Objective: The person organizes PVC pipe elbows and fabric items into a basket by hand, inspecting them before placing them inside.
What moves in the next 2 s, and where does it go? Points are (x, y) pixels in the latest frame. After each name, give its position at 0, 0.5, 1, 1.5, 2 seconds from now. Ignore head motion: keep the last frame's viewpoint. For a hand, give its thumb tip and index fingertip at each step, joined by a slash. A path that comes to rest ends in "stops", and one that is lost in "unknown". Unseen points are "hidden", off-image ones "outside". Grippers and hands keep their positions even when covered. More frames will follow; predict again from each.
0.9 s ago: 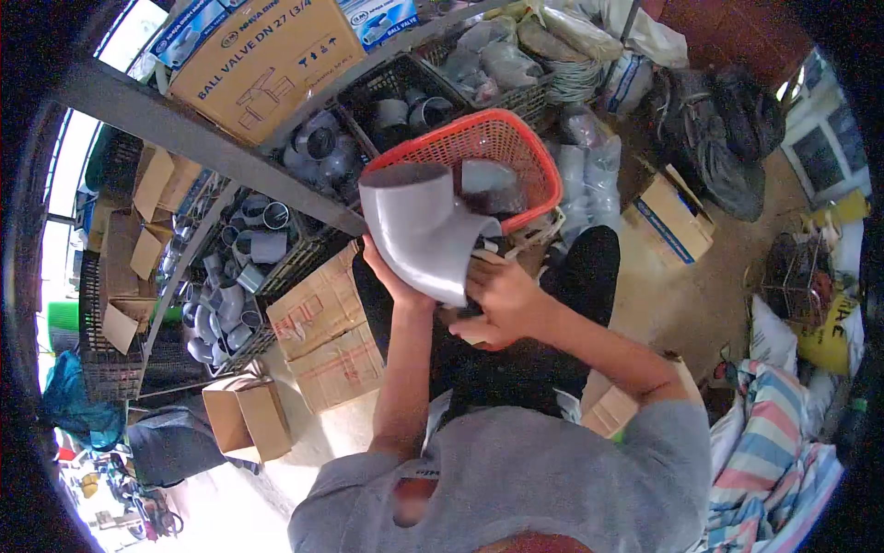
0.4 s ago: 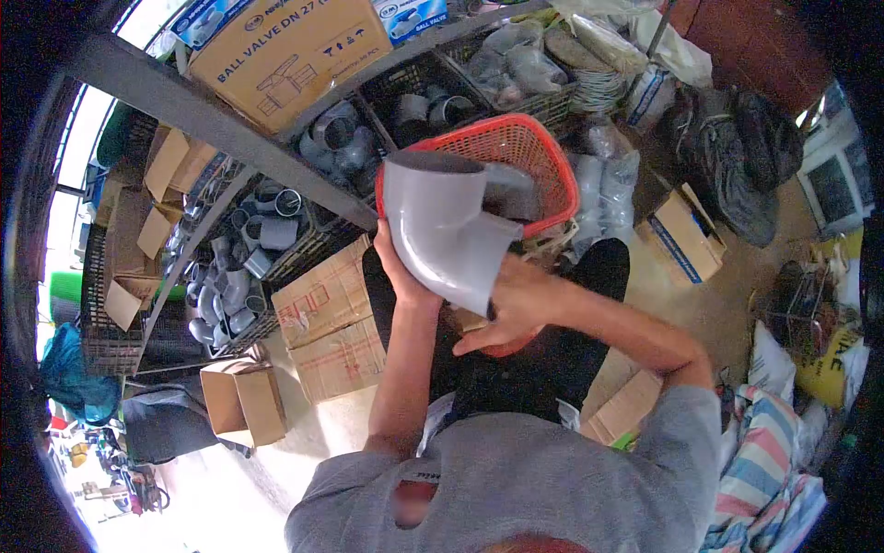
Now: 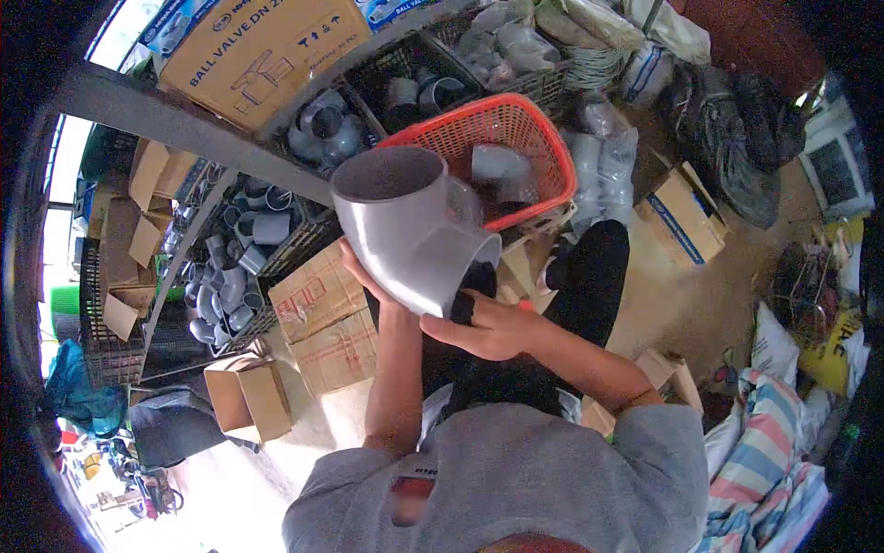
large gray PVC pipe elbow: (409, 238) (408, 248) (490, 270) (471, 265) (484, 250)
black cloth with white stripe: (474, 288) (553, 253) (546, 228) (465, 244) (479, 210)
left hand: (338, 251)/(372, 206) (341, 256)/(374, 213) (428, 254)/(472, 231) (394, 249)/(437, 216) (431, 229)/(407, 182)
right hand: (424, 324)/(424, 291) (611, 221)/(566, 203) (577, 244)/(544, 178) (547, 252)/(560, 205) (515, 245)/(491, 227)

